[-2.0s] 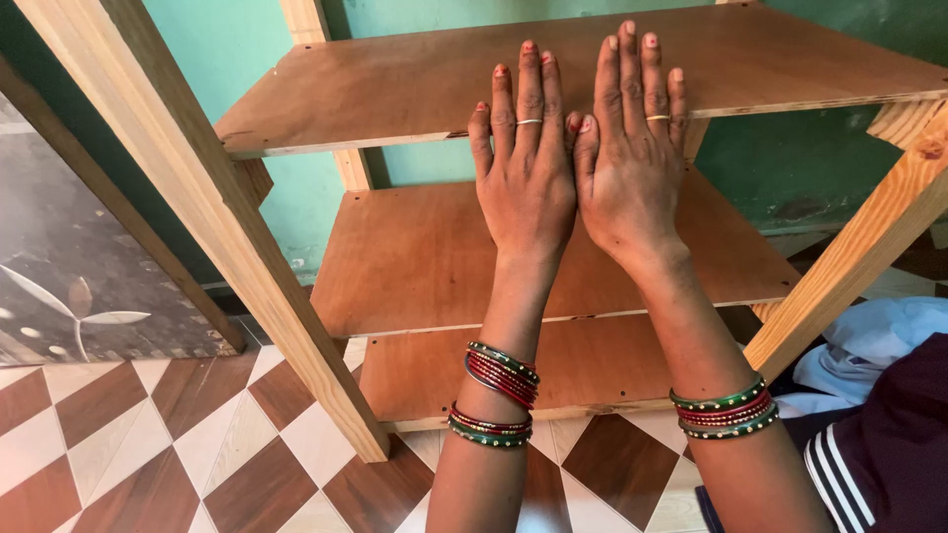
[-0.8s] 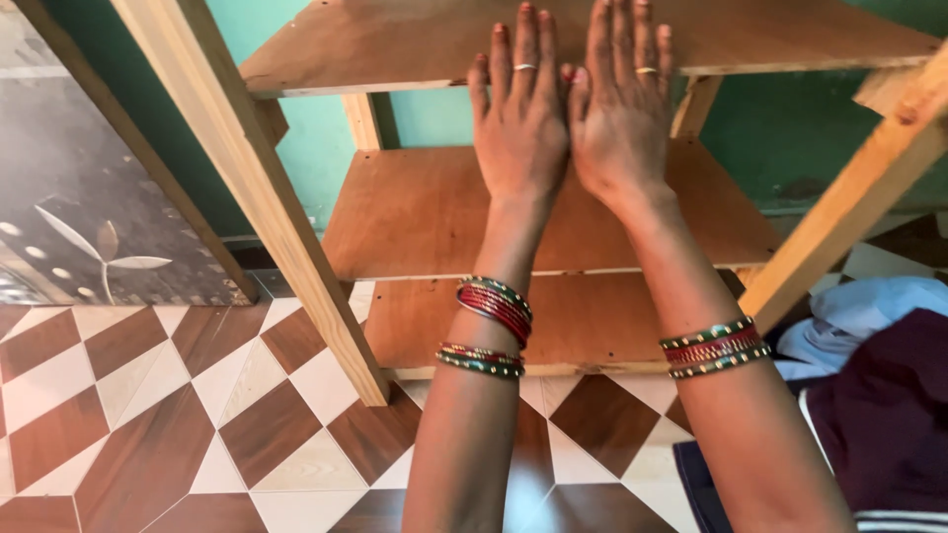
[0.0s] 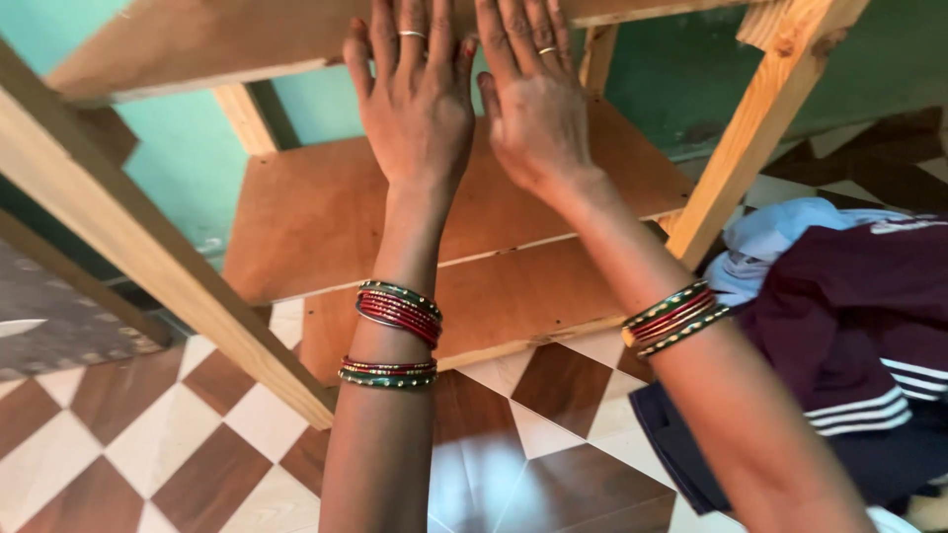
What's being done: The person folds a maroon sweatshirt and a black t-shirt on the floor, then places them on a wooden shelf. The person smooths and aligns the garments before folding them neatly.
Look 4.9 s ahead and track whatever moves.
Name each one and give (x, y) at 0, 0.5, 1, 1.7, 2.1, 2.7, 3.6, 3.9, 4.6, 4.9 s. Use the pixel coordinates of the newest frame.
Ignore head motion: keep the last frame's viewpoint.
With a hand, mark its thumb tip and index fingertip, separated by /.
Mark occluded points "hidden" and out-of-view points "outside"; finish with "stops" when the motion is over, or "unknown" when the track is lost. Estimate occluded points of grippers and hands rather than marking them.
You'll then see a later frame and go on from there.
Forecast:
maroon sweatshirt with white stripes: (844, 314) (844, 314) (895, 360) (528, 427) (470, 449) (464, 440) (471, 458) (508, 439) (505, 455) (444, 448)
left hand: (469, 33)/outside (525, 274)/(505, 250) (654, 433)/(643, 398) (424, 396)/(412, 384) (358, 420)/(349, 415) (433, 390)/(429, 379) (399, 402)/(397, 391) (553, 421)/(540, 391) (485, 450)/(454, 436) (445, 457)/(418, 447)
right hand: (482, 72)/outside (724, 279)/(785, 259) (669, 352)/(676, 357) (522, 416)/(528, 384) (526, 467)/(524, 454) (480, 490)/(470, 427) (529, 465)/(516, 405) (520, 391)/(519, 381) (557, 489)/(563, 446) (553, 435)/(545, 398)

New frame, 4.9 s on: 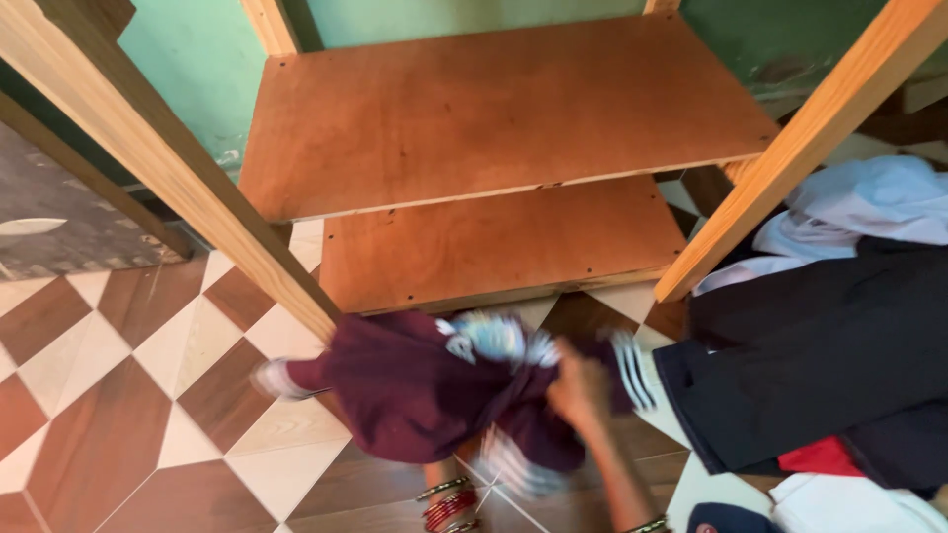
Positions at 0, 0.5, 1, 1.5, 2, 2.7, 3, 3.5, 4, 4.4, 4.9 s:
maroon sweatshirt with white stripes: (452, 385) (519, 373) (513, 404) (534, 428) (516, 388) (515, 361) (518, 361) (527, 375) (517, 380) (514, 382) (504, 375)
left hand: (450, 394)/(422, 382) (399, 429)/(377, 410) (312, 425)/(294, 405) (415, 403)/(425, 369) (396, 383)/(387, 347) (409, 407)/(399, 391) (454, 419)/(422, 389) (434, 342)/(430, 335) (406, 319)/(398, 311) (448, 350)/(426, 318) (457, 363)/(427, 327)
right hand: (563, 382)/(558, 344) (677, 356)/(648, 315) (607, 339)/(605, 335) (591, 347)/(605, 327) (613, 310)/(629, 286) (570, 362)/(581, 339) (572, 390)/(584, 365) (541, 354)/(551, 333) (542, 374)/(554, 348) (541, 373)/(550, 346) (681, 346)/(683, 340)

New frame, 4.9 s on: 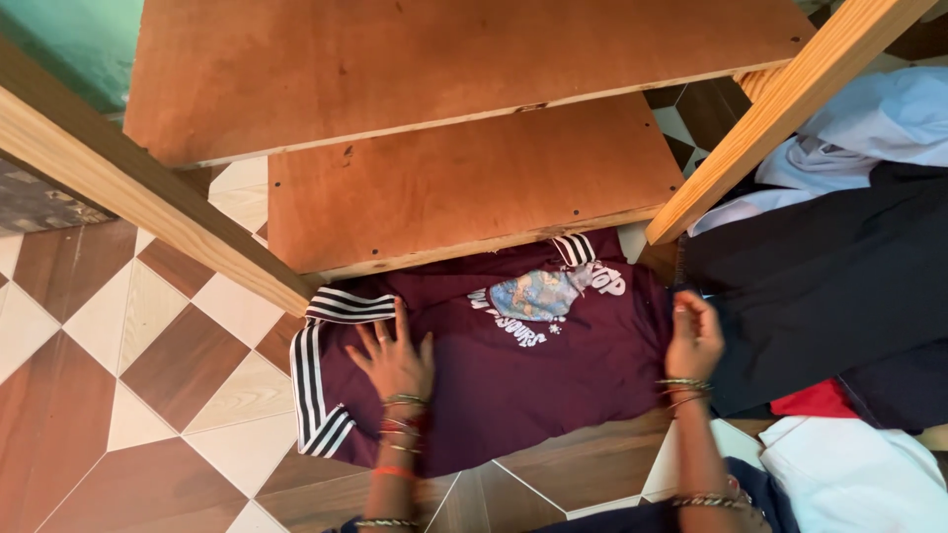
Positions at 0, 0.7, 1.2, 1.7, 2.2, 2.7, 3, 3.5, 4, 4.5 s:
maroon sweatshirt with white stripes: (489, 348) (485, 349) (469, 354) (507, 353) (518, 354) (516, 354) (517, 348) (504, 343) (486, 323) (458, 344)
left hand: (436, 338)/(399, 300) (523, 357)/(490, 314) (522, 353)/(490, 313) (521, 357)/(489, 313) (505, 356)/(471, 324) (423, 388)/(402, 355) (367, 469)/(361, 447) (320, 461)/(320, 444) (415, 387)/(400, 360) (342, 411)/(335, 377)
right hand: (682, 304)/(683, 298) (646, 333)/(664, 302) (606, 347)/(599, 324) (705, 340)/(723, 335) (612, 306)/(633, 273) (579, 353)/(601, 320) (602, 419)/(589, 387) (649, 370)/(631, 366) (562, 328)/(574, 292) (583, 396)/(563, 360)

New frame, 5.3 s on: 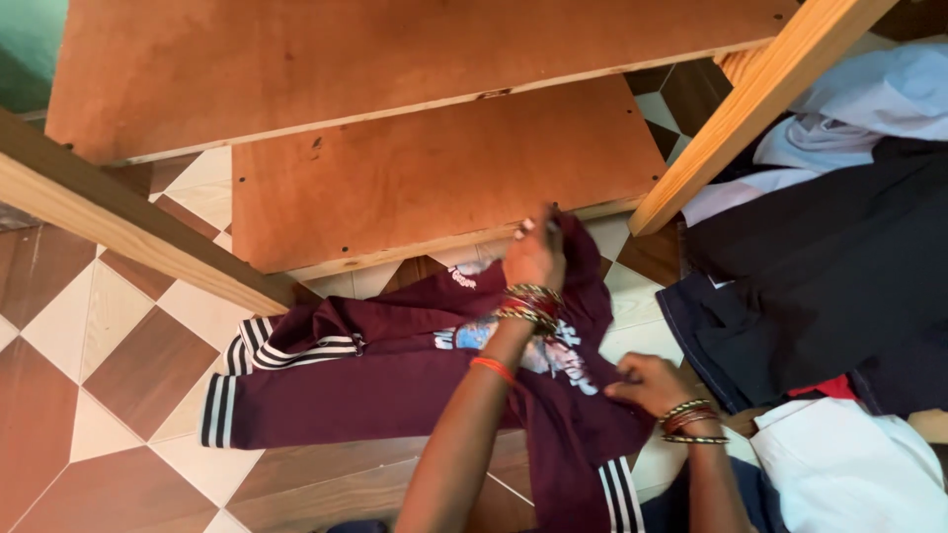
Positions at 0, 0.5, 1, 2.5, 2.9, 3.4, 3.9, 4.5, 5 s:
maroon sweatshirt with white stripes: (444, 355) (463, 357) (464, 359) (444, 353) (443, 348) (452, 348) (470, 356) (483, 371) (473, 366)
left hand: (553, 234)/(550, 212) (587, 253)/(585, 213) (547, 331)/(553, 290) (525, 348)/(506, 329) (516, 309)/(505, 297) (519, 316)/(506, 306) (544, 345)/(522, 317) (502, 312)/(488, 303) (538, 264)/(530, 266)
right hand: (602, 391)/(615, 381) (630, 324)/(639, 307) (614, 295)/(621, 270) (606, 320)/(625, 302) (629, 318)/(635, 316) (639, 356)/(638, 335) (669, 384)/(665, 359) (595, 260)/(609, 235) (605, 241)/(619, 227)

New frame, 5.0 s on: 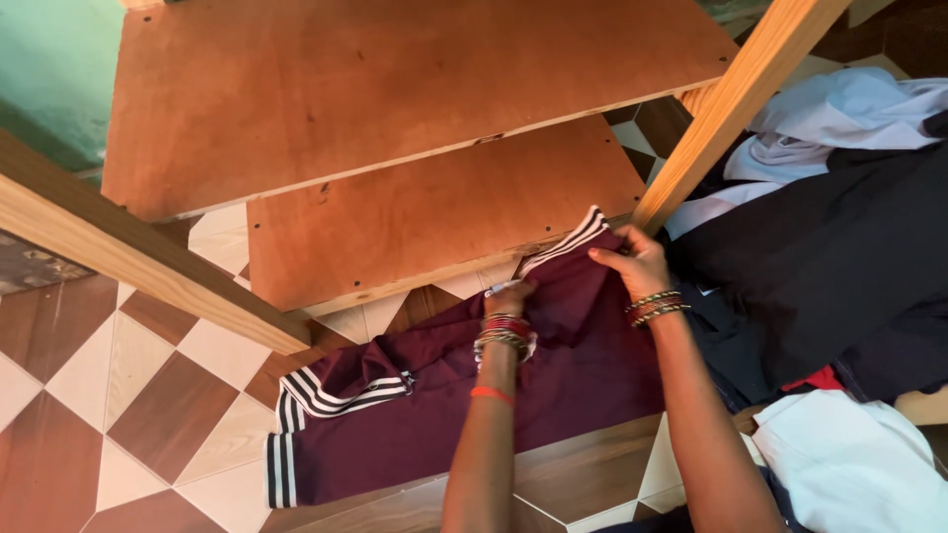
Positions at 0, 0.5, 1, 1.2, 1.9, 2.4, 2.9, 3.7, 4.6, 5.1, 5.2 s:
maroon sweatshirt with white stripes: (481, 378) (481, 383) (480, 385) (473, 384) (481, 373) (481, 343) (476, 326) stops
left hand: (534, 279)/(527, 282) (487, 319)/(492, 306) (496, 348)/(465, 327) (482, 361)/(459, 340) (375, 337)/(363, 334) (348, 278)/(331, 273) (410, 272)/(400, 261) (459, 310)/(444, 293) (316, 296)/(299, 308) (313, 294)/(333, 305) (316, 300)/(328, 309)
right hand: (593, 254)/(605, 241) (615, 387)/(611, 382) (622, 338)/(640, 318) (623, 345)/(639, 322) (616, 239)/(621, 240) (641, 154)/(653, 134) (605, 225)/(603, 225) (624, 260)/(629, 253) (573, 220)/(580, 205) (563, 179)/(591, 167) (582, 168)/(603, 158)

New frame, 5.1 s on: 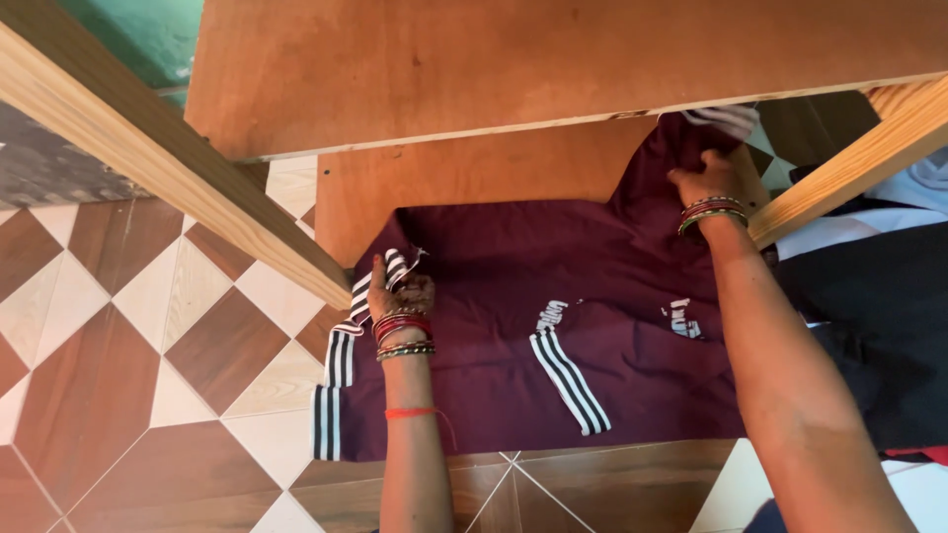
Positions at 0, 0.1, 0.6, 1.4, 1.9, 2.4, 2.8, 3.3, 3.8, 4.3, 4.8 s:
maroon sweatshirt with white stripes: (533, 311) (540, 317) (540, 361) (541, 365) (548, 365) (549, 368) (543, 368) (540, 364) (552, 370) (559, 366) (600, 381)
left hand: (378, 257)/(398, 271) (382, 264)/(393, 276) (343, 376)/(354, 378) (344, 326)/(328, 328) (640, 402)/(607, 325) (713, 370)/(692, 352) (643, 340)/(614, 313) (658, 367)/(649, 324) (378, 355)/(308, 373) (371, 385)/(344, 388) (484, 382)/(458, 341)
right hand: (669, 167)/(703, 156) (699, 157)/(724, 147) (750, 354)/(763, 330) (709, 337)/(722, 307) (778, 339)/(797, 322) (803, 314)/(829, 304) (736, 294)/(775, 273) (703, 304)/(741, 279) (650, 346)/(677, 319) (510, 409)/(529, 345) (581, 356)/(540, 336)

